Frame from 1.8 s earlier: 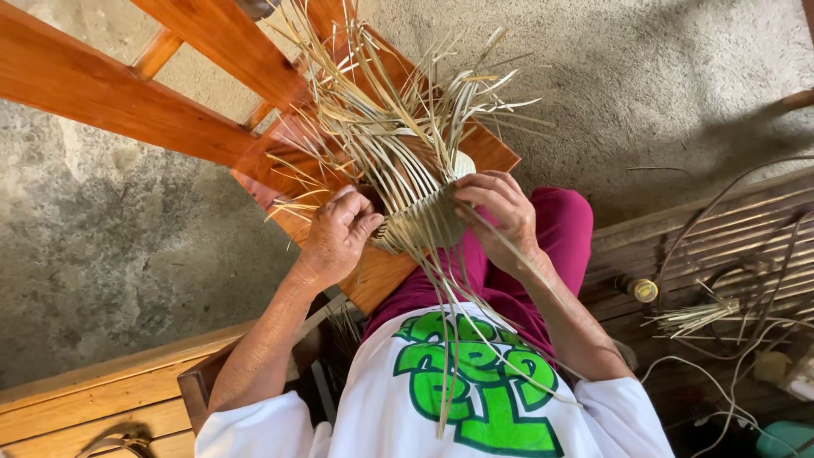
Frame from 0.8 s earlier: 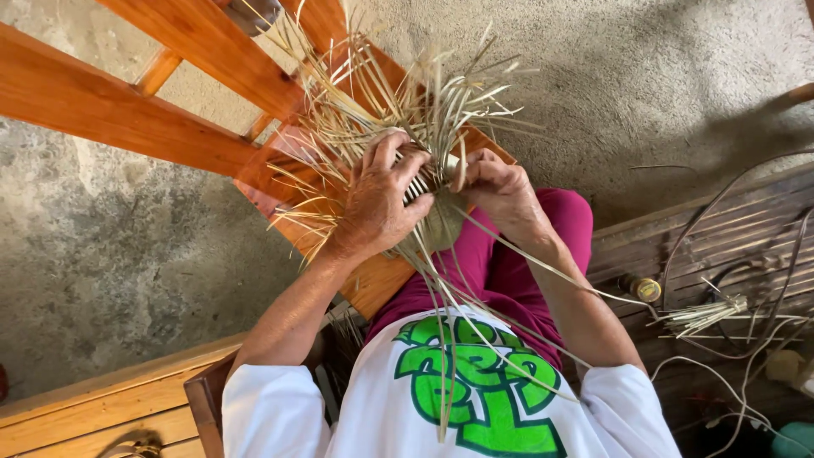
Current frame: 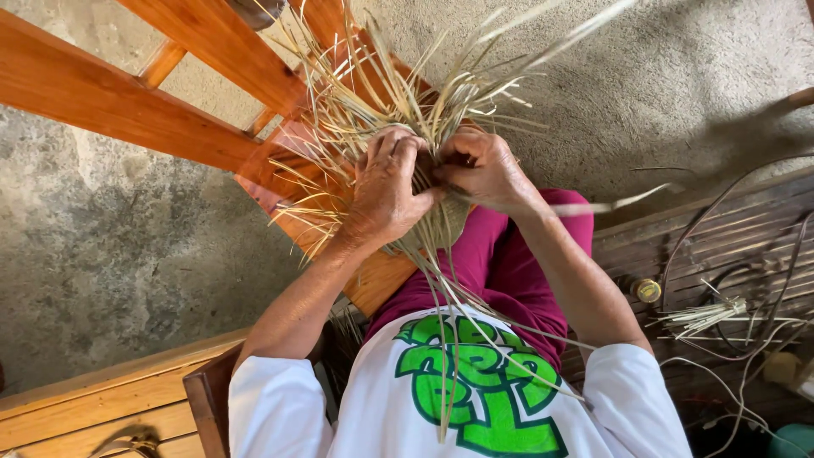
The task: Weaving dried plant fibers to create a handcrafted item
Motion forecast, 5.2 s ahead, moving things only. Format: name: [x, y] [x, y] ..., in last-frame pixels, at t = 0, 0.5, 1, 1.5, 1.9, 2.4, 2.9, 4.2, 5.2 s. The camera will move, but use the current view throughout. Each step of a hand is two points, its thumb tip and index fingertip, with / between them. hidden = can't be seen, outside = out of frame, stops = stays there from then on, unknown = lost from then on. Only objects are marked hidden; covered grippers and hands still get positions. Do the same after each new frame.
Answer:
left hand: [441, 195]/[426, 151] [434, 195]/[425, 161] [434, 186]/[428, 166] [433, 189]/[438, 184] [442, 178]/[445, 178] [446, 185]/[438, 173] [443, 185]/[439, 182] [437, 181]/[436, 176] [402, 100]/[358, 48]
right hand: [432, 176]/[438, 166] [447, 187]/[445, 174] [435, 174]/[435, 166] [456, 184]/[460, 167] [458, 198]/[452, 200] [459, 181]/[457, 169] [463, 202]/[461, 202] [451, 174]/[456, 173] [440, 262]/[434, 256]

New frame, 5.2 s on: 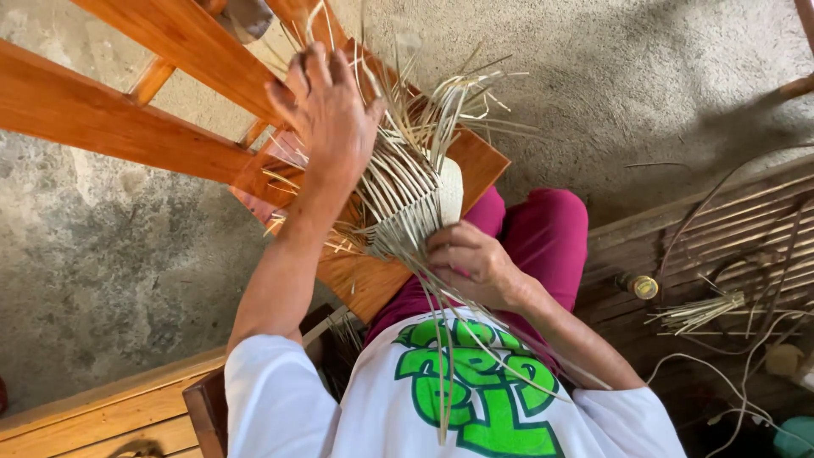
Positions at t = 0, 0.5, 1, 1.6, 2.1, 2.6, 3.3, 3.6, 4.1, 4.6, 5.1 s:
left hand: [390, 106]/[345, 57] [434, 209]/[433, 206] [438, 210]/[437, 206] [442, 213]/[438, 206] [442, 214]/[439, 208] [448, 216]/[442, 204] [435, 213]/[432, 208] [449, 225]/[438, 214] [432, 181]/[431, 179] [440, 164]/[426, 172] [425, 188]/[415, 201]
right hand: [432, 265]/[426, 259] [440, 178]/[434, 170] [442, 179]/[431, 172] [421, 167]/[423, 162] [435, 170]/[432, 165] [421, 172]/[418, 161] [437, 161]/[442, 166] [439, 220]/[439, 203] [434, 206]/[457, 161] [431, 202]/[439, 177] [428, 205]/[450, 174]

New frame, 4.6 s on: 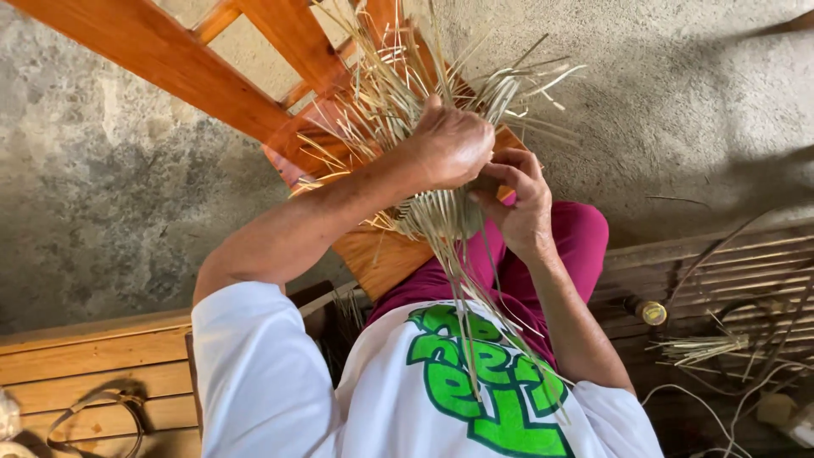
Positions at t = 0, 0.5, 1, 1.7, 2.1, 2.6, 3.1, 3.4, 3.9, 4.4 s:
left hand: [482, 156]/[465, 163] [466, 177]/[453, 187] [408, 203]/[394, 207] [412, 204]/[397, 205] [407, 219]/[397, 216] [406, 230]/[387, 229] [402, 226]/[403, 218] [400, 226]/[394, 226] stops
right hand: [469, 191]/[483, 167] [466, 194]/[494, 166] [471, 193]/[468, 172] [510, 178]/[483, 171] [520, 189]/[492, 170] [503, 218]/[493, 201] [487, 204]/[494, 203] [496, 202]/[500, 194] [479, 202]/[477, 199] [475, 202]/[474, 196]

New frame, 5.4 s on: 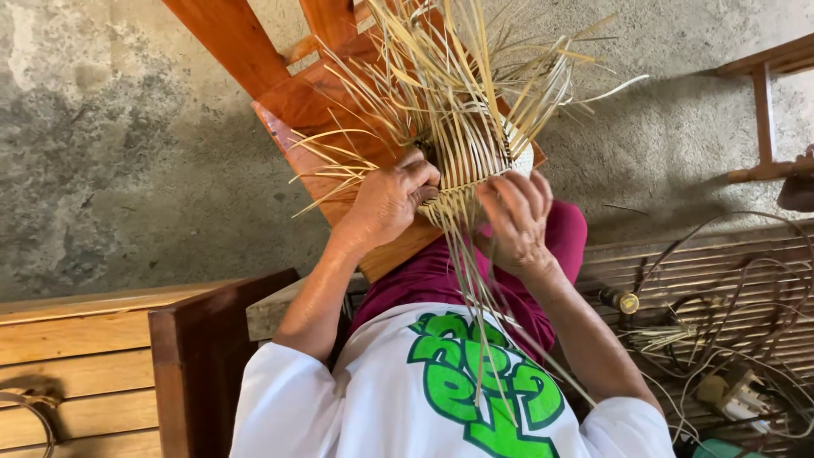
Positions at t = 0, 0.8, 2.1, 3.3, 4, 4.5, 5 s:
left hand: [440, 191]/[436, 188] [443, 193]/[426, 190] [454, 193]/[435, 184] [469, 188]/[435, 182] [463, 184]/[437, 183] [466, 173]/[441, 185] [474, 183]/[438, 185]
right hand: [466, 209]/[478, 181] [434, 183]/[449, 165] [458, 193]/[451, 186] [465, 170]/[462, 158] [460, 183]/[472, 165] [476, 183]/[476, 177] [475, 200]/[478, 195]

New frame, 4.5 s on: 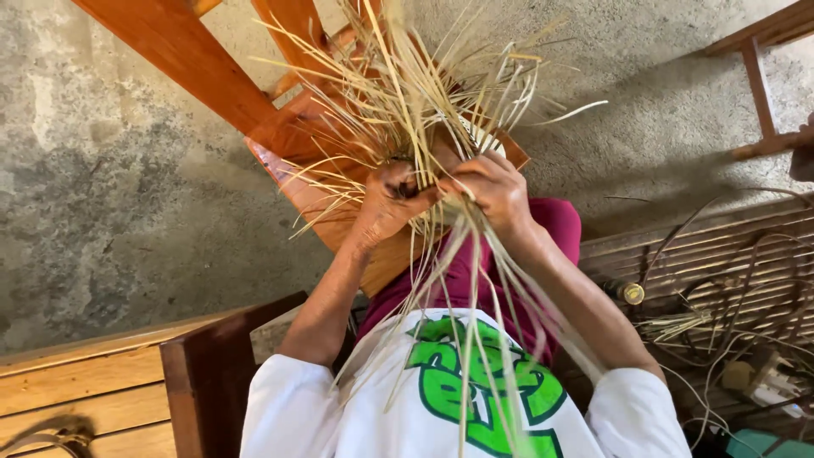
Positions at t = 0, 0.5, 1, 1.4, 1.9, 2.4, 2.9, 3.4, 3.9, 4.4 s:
left hand: [438, 185]/[416, 199] [447, 194]/[414, 199] [452, 182]/[421, 196] [445, 187]/[430, 186] [452, 197]/[409, 138] [458, 201]/[414, 136] [453, 198]/[459, 127] [473, 178]/[463, 142] [449, 187]/[459, 149] [456, 185]/[463, 161]
right hand: [449, 193]/[450, 188] [452, 210]/[454, 205] [455, 208]/[460, 210] [461, 194]/[464, 187] [464, 182]/[463, 181] [462, 169]/[461, 168] [458, 175]/[457, 158] [481, 193]/[480, 192] [481, 196]/[483, 199] [482, 201]/[477, 198]

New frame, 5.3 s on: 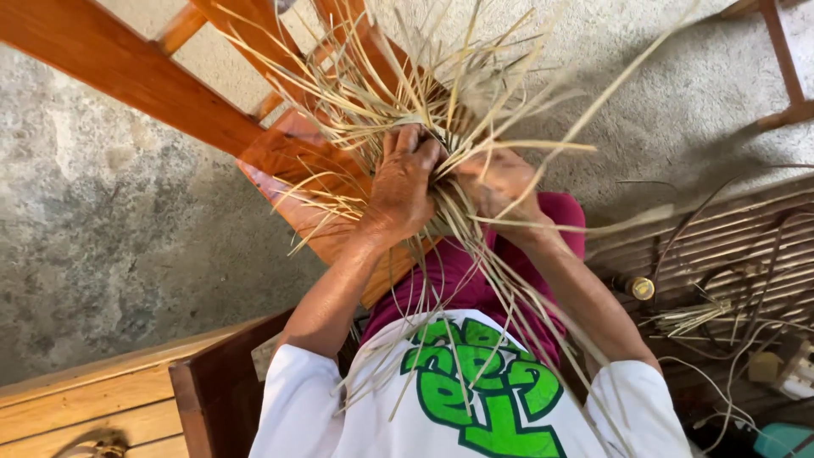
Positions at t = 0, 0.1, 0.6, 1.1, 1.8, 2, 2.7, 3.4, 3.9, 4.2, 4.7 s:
left hand: [441, 194]/[438, 165] [451, 188]/[438, 166] [430, 194]/[439, 167] [449, 193]/[439, 170] [456, 198]/[450, 184] [453, 191]/[446, 181] [446, 194]/[458, 171] [441, 159]/[446, 158] [374, 112]/[375, 102] [367, 67]/[342, 54] [471, 213]/[460, 175]
right hand: [470, 200]/[458, 181] [466, 193]/[466, 174] [462, 193]/[464, 182] [466, 201]/[466, 196] [454, 194]/[462, 173] [466, 207]/[466, 208] [474, 197]/[477, 193] [462, 205]/[463, 201] [436, 241]/[424, 227] [467, 262]/[447, 271] [469, 168]/[469, 165]

